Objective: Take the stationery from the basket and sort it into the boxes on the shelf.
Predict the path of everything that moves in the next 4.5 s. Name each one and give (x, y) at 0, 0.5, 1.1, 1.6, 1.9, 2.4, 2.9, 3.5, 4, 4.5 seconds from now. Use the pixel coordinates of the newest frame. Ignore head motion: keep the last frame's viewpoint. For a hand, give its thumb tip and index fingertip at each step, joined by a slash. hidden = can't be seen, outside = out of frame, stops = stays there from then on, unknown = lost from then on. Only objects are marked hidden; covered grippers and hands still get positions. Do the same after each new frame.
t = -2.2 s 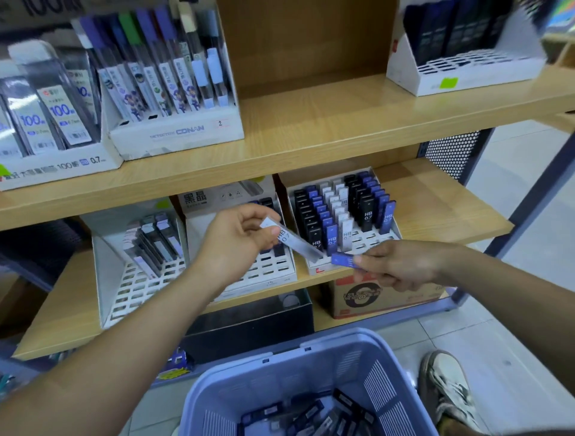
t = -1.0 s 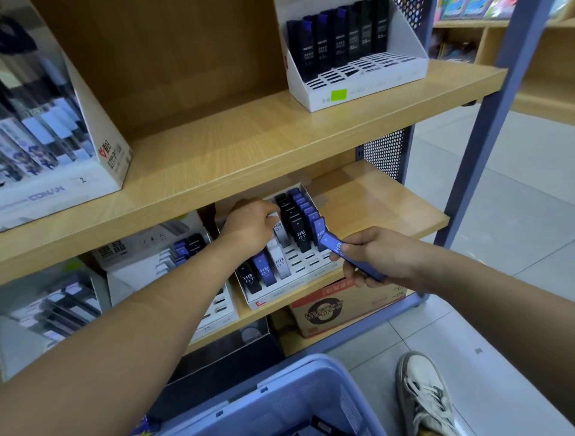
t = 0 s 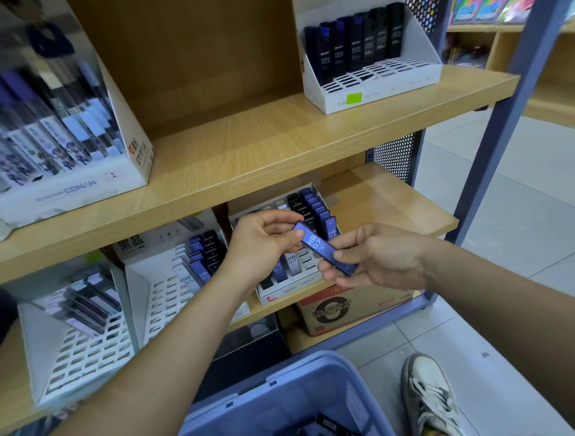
blue HB lead case: (324, 249) (304, 232) (333, 236) stops
left hand: (301, 234)/(303, 219) (288, 217)/(293, 205) (330, 220)/(337, 209) (333, 224)/(335, 218) (324, 230)/(333, 202) outside outside outside outside outside
right hand: (331, 258)/(313, 262) (350, 255)/(341, 235) (357, 262)/(342, 247) (355, 262)/(338, 234) (367, 263)/(356, 250) (325, 425)/(319, 422) outside outside outside outside

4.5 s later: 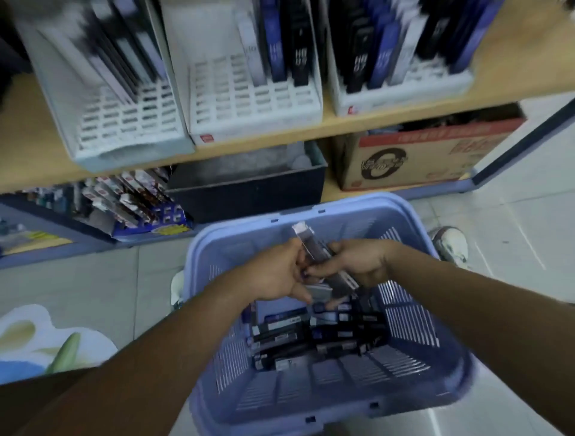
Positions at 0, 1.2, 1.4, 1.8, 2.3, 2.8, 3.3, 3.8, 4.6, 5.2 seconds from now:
clear lead tube with lilac cap: hidden (268, 127) (264, 100) (261, 79) (214, 85) (80, 72) (122, 49) (149, 56) (135, 38) (135, 38)
clear lead tube with light blue cap: hidden (278, 101) (282, 65) (301, 23) (245, 70) (205, 102) (216, 85) (203, 62) (134, 53) (93, 43)
clear lead tube with pink cap: hidden (331, 119) (337, 106) (360, 72) (307, 92) (240, 98) (252, 82) (258, 78) (233, 76) (244, 104)
clear lead tube with pale pink cap: hidden (365, 143) (367, 132) (380, 102) (326, 116) (256, 105) (269, 88) (275, 90) (252, 95) (259, 112)
left hand: (313, 299)/(307, 263) (214, 82)/(219, 38) (201, 57)/outside (185, 19)/outside (137, 0)/outside (28, 49)/(15, 37) (94, 16)/(89, 4) (112, 14)/(124, 12) (71, 5)/(86, 16) (77, 11)/(82, 12)
right hand: (307, 275)/(301, 280) (293, 126)/(281, 153) (291, 112)/(281, 137) (311, 81)/(307, 102) (262, 106)/(257, 138) (223, 121)/(227, 123) (231, 108)/(238, 111) (226, 95)/(229, 92) (180, 70)/(183, 101) (208, 91)/(204, 95)

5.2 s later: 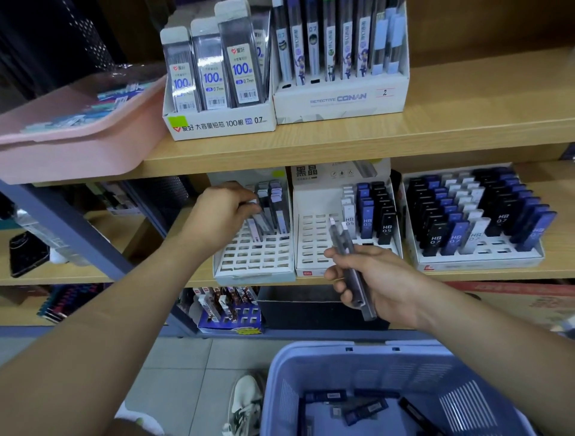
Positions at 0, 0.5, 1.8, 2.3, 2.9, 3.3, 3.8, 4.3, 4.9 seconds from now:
clear lead tube with pink cap: (350, 267) (351, 268) (334, 250) (309, 243) (238, 230) (243, 234) (249, 231) (252, 231) (250, 239)
clear lead tube with pale pink cap: (361, 274) (364, 275) (365, 261) (361, 268) (334, 273) (337, 271) (337, 264) (331, 256) (299, 233)
left hand: (257, 202)/(256, 199) (262, 202)/(259, 202) (318, 227)/(327, 212) (291, 220)/(296, 211) (230, 219)/(231, 213) (239, 223)/(240, 218) (240, 215)/(241, 210) (240, 206)/(247, 207) (281, 215)/(286, 200)
right hand: (328, 257)/(322, 255) (330, 256)/(324, 256) (332, 250)/(324, 252) (327, 256)/(323, 259) (313, 246)/(303, 256) (320, 249)/(305, 263) (322, 247)/(309, 257) (321, 253)/(307, 250) (311, 246)/(301, 253)

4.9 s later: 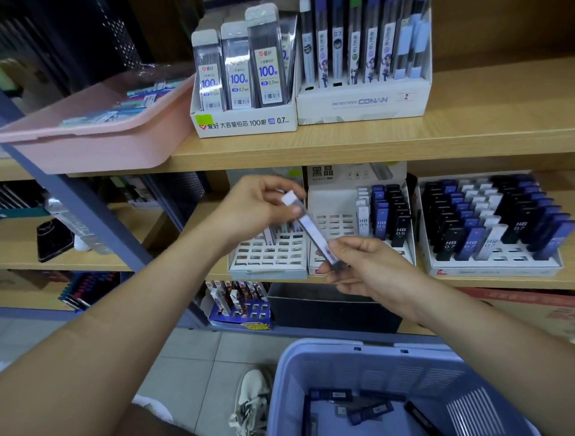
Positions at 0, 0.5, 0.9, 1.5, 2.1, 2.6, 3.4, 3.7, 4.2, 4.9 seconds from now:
clear lead tube with pale pink cap: (314, 232) (261, 230) stops
bunch of assorted lead cases: hidden hidden hidden hidden hidden hidden hidden outside outside (406, 419)
left hand: (298, 213)/(303, 198) (251, 223)/(257, 219) (252, 223)/(262, 215) (258, 211)/(261, 206) (323, 305)/(336, 304) outside outside/(351, 431) outside (358, 428)/(365, 429) (382, 394)/(385, 399)
right hand: (326, 245)/(316, 251) (316, 274)/(303, 246) (307, 268)/(297, 258) (315, 288)/(308, 277) (394, 368)/(388, 356) outside outside outside outside (381, 419)/(375, 414)

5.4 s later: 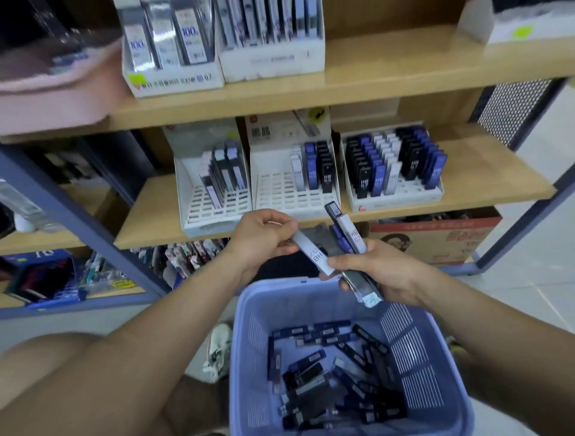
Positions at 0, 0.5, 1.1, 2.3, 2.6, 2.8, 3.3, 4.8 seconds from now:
white HB lead case: (313, 251) (302, 203) (311, 206) (296, 181) (300, 181) (299, 181) (327, 174) (400, 161)
bunch of assorted lead cases: (350, 254) (343, 179) (338, 176) (356, 190) (357, 188) (356, 188) (388, 198) (470, 182)
left hand: (296, 227)/(294, 226) (283, 200)/(276, 195) (317, 214)/(320, 164) (290, 174)/(301, 162) (295, 170)/(301, 162) (296, 172)/(299, 165) (320, 157)/(332, 148) (403, 143)/(406, 143)
right hand: (325, 262)/(323, 261) (317, 182)/(317, 181) (314, 170)/(310, 173) (334, 186)/(334, 190) (334, 184)/(333, 187) (334, 182)/(333, 187) (363, 196)/(366, 204) (446, 172)/(441, 178)

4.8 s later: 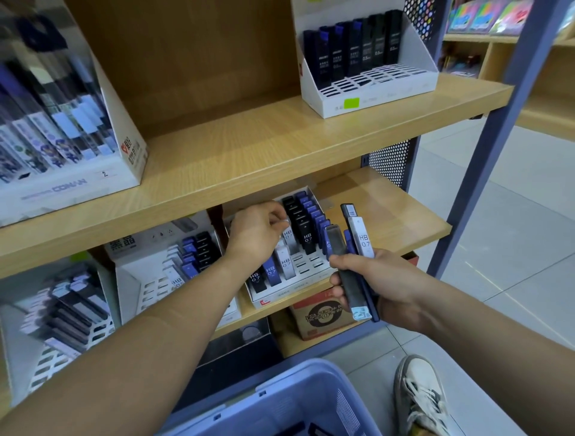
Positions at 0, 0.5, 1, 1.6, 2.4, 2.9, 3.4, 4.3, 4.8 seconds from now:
white HB lead case: (289, 237) (287, 235) (287, 235) (287, 235) (287, 235) (287, 235) (289, 236) (284, 224) (292, 235)
bunch of assorted lead cases: (354, 263) (342, 270) (327, 282) (331, 269) (300, 296) (287, 321) (376, 262) (398, 250) (395, 252)
grey lead tube with light blue cap: hidden hidden hidden hidden (279, 356) (253, 331) (345, 261) (366, 247) (362, 248)
left hand: (285, 220)/(288, 218) (300, 251)/(309, 247) (301, 260)/(306, 276) (318, 303)/(323, 302) (266, 315)/(270, 284) (242, 285)/(232, 282) (290, 216)/(288, 211) (273, 198)/(270, 204) (291, 214)/(287, 214)
right hand: (325, 259)/(325, 262) (310, 264)/(308, 272) (295, 282)/(296, 290) (304, 270)/(300, 281) (266, 321)/(258, 313) (262, 353)/(253, 334) (347, 276)/(341, 271) (369, 261)/(362, 256) (365, 262)/(359, 254)

